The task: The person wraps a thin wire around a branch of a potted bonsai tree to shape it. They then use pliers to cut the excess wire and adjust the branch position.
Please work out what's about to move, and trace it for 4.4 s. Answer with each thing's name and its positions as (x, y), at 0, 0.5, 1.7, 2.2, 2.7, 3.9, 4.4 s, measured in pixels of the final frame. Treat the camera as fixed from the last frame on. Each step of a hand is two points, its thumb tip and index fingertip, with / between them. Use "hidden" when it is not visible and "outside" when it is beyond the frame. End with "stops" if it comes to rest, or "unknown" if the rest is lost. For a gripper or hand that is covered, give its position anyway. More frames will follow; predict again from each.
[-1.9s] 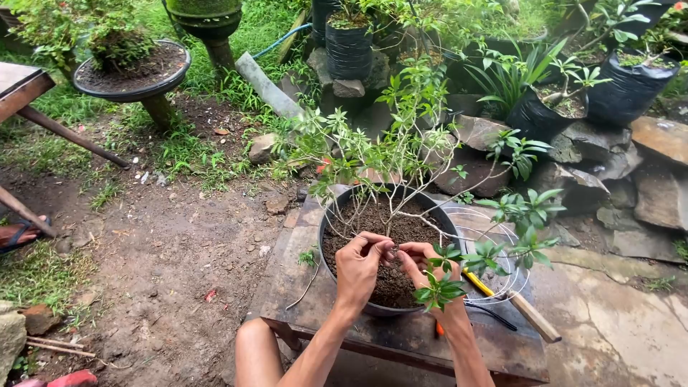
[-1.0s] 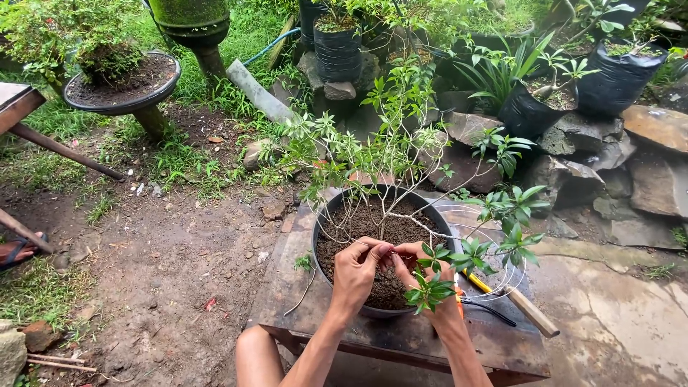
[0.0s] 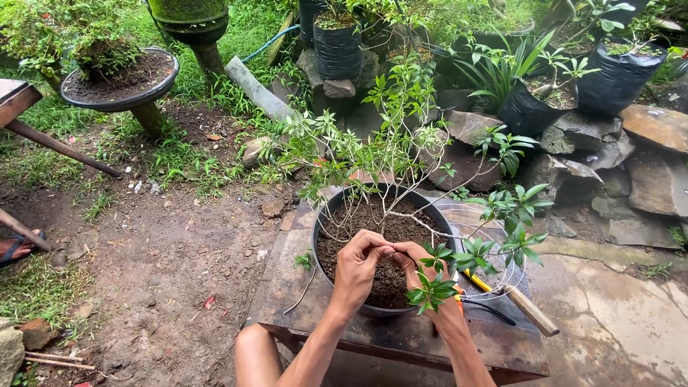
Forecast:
thin wire piece: (387, 249) (383, 254) (386, 253) (385, 252) (380, 255) (391, 264) (383, 251)
left hand: (386, 245)/(391, 248) (385, 249)/(392, 253) (390, 249)/(388, 252) (390, 247)/(390, 251) (379, 252)/(387, 254) (384, 260)/(393, 263) (386, 246)/(385, 249)
right hand: (395, 255)/(388, 248) (397, 264)/(385, 258) (396, 261)/(383, 255) (439, 261)/(391, 257) (398, 264)/(386, 256) (413, 264)/(400, 266) (396, 256)/(387, 251)

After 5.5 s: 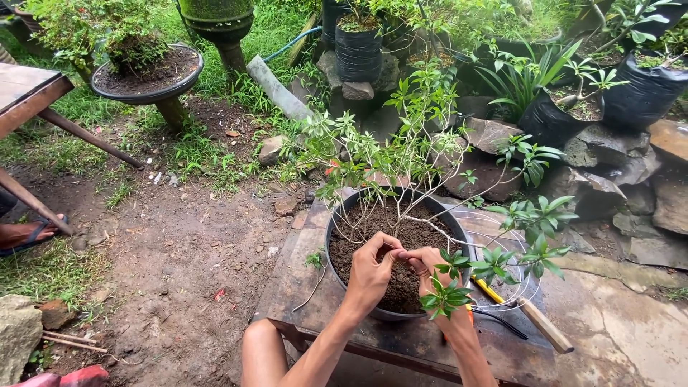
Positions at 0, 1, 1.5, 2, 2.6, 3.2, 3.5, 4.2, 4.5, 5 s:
right hand: (414, 260)/(401, 257) (413, 268)/(399, 264) (419, 270)/(400, 264) (422, 271)/(400, 263) (427, 275)/(401, 262) (407, 262)/(402, 263) (408, 264)/(403, 262) (406, 268)/(404, 268) (405, 269)/(410, 276) (407, 266)/(401, 264)

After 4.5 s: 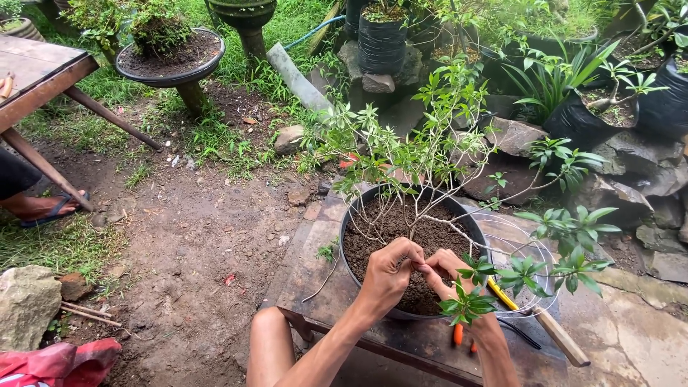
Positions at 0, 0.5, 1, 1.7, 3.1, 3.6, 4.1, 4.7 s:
right hand: (421, 269)/(425, 277) (423, 266)/(417, 263) (423, 267)/(416, 267) (421, 271)/(414, 273) (423, 269)/(421, 272) (435, 257)/(426, 263) (437, 260)/(430, 256) (432, 264)/(426, 266)

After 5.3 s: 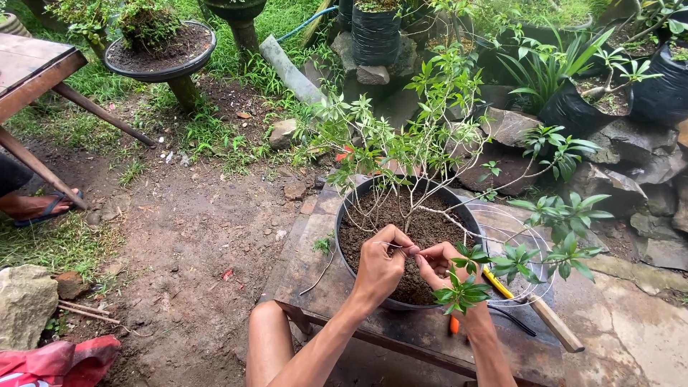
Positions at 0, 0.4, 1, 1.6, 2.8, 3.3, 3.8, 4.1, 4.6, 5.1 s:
left hand: (404, 250)/(409, 251) (416, 246)/(410, 250) (405, 250)/(410, 252) (402, 255)/(410, 252) (414, 251)/(422, 252) (413, 248)/(421, 253) (411, 248)/(423, 251) (411, 248)/(422, 248) (412, 251)/(423, 249) (412, 247)/(413, 255)
right hand: (417, 261)/(420, 258) (420, 263)/(422, 263) (424, 259)/(422, 258) (432, 259)/(429, 261) (430, 260)/(430, 266) (427, 259)/(425, 260) (419, 260)/(416, 269) (415, 263)/(418, 278) (417, 264)/(408, 262) (416, 261)/(407, 265)

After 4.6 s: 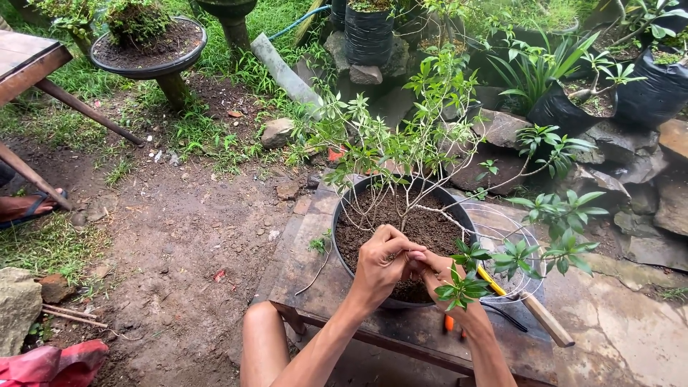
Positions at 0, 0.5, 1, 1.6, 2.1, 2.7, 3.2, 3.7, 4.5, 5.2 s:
left hand: (411, 249)/(422, 247) (411, 245)/(412, 253) (410, 243)/(416, 229) (405, 242)/(416, 231) (392, 248)/(414, 235) (404, 236)/(406, 236) (403, 237)/(407, 242) (409, 242)/(410, 246) (416, 246)/(413, 244) (415, 244)/(411, 241)
right hand: (415, 263)/(406, 261) (414, 259)/(405, 263) (418, 259)/(408, 264) (419, 257)/(406, 255) (415, 263)/(403, 267) (420, 261)/(408, 245) (419, 260)/(405, 252) (426, 260)/(409, 251) (426, 254)/(412, 249) (425, 255)/(411, 246)

